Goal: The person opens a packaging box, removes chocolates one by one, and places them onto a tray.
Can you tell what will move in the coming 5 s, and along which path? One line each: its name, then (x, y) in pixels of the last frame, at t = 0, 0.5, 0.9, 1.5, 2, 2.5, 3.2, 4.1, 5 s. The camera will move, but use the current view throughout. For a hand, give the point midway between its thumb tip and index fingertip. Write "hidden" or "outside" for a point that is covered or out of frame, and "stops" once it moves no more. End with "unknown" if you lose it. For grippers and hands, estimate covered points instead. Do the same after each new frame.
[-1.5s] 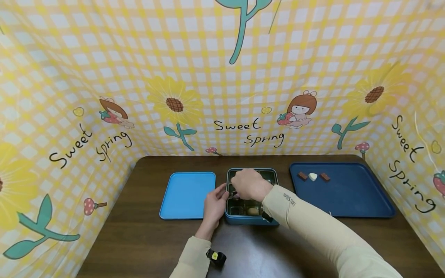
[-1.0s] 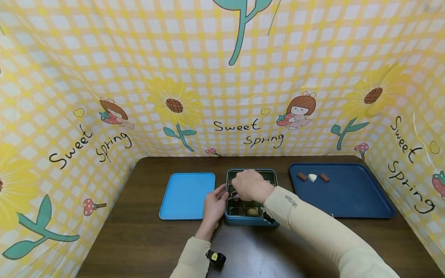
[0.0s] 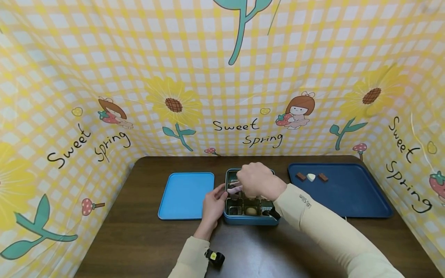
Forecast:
pink tongs: (236, 188) (237, 181) (247, 176) (268, 170) (291, 169) (302, 170) (310, 180) (309, 184) (307, 170)
dark rectangular chocolate: hidden (233, 180) (242, 175) (262, 168) (284, 168) (296, 169) (303, 179) (304, 183) (305, 186)
right hand: (238, 187) (238, 181) (248, 177) (269, 174) (290, 175) (300, 175) (307, 183) (306, 187) (304, 176)

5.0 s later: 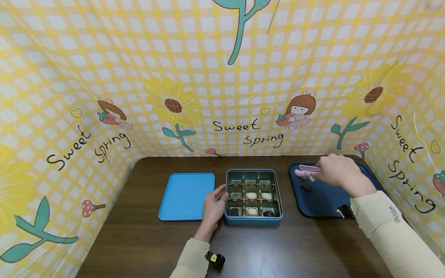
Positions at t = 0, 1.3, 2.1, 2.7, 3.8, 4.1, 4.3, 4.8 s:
pink tongs: (308, 171) (267, 180) (259, 190) (254, 192) stops
right hand: (305, 176) (266, 183) (258, 192) (254, 191) stops

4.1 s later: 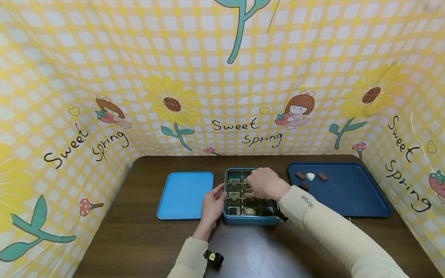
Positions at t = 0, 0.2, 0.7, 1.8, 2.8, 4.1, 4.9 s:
pink tongs: (249, 194) (249, 194) (251, 192) (255, 183) (275, 177) (309, 178) (325, 182)
white oval chocolate: hidden hidden (249, 194) (249, 185) (267, 179) (301, 178) (316, 182)
right hand: (248, 191) (248, 191) (250, 190) (255, 183) (275, 179) (308, 182) (323, 186)

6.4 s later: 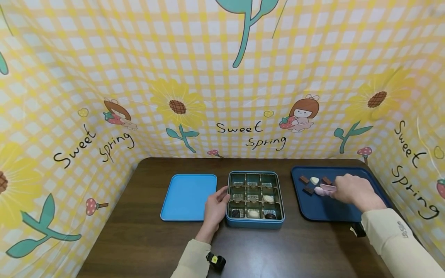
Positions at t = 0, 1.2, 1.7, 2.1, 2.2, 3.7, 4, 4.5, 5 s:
pink tongs: (327, 190) (287, 188) (280, 192) (276, 194) (275, 195) (270, 197) (269, 196) (270, 196) (274, 194)
right hand: (326, 194) (284, 193) (277, 194) (275, 195) (275, 195) (269, 194) (269, 194) (270, 195) (273, 195)

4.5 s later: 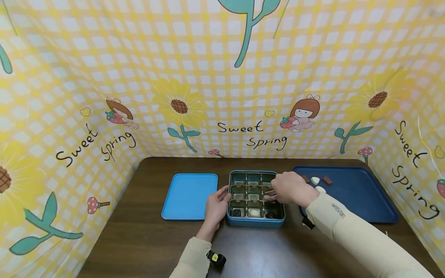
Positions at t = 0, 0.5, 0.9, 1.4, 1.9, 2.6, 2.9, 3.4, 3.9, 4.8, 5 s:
pink tongs: (270, 195) (275, 193) (283, 188) (306, 185) (325, 186) (341, 191) (343, 192) (341, 195) (320, 189) (281, 178) (267, 183)
white oval chocolate: (268, 197) (268, 196) (274, 189) (295, 186) (314, 186) (331, 190) (333, 192) stops
right hand: (271, 194) (274, 194) (282, 192) (305, 191) (324, 193) (338, 194) (340, 196) (339, 198) unknown

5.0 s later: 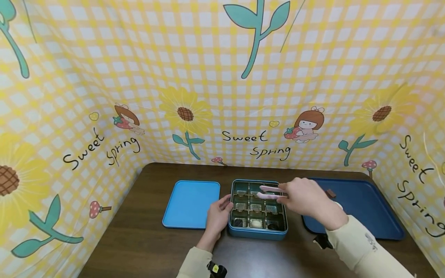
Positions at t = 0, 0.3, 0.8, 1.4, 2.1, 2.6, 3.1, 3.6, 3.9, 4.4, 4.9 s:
pink tongs: (270, 192) (255, 206) (244, 219) (241, 222) (239, 221) (239, 222) (241, 220) (243, 217) (245, 215) (253, 208) (269, 199)
dark round textured chocolate: (238, 223) (238, 223) (238, 223) hidden hidden hidden hidden (240, 216) (241, 214) (248, 206) (263, 197)
right hand: (270, 196) (255, 209) (246, 219) (239, 219) (237, 219) (238, 220) (240, 219) (245, 216) (249, 216) (255, 211) (271, 204)

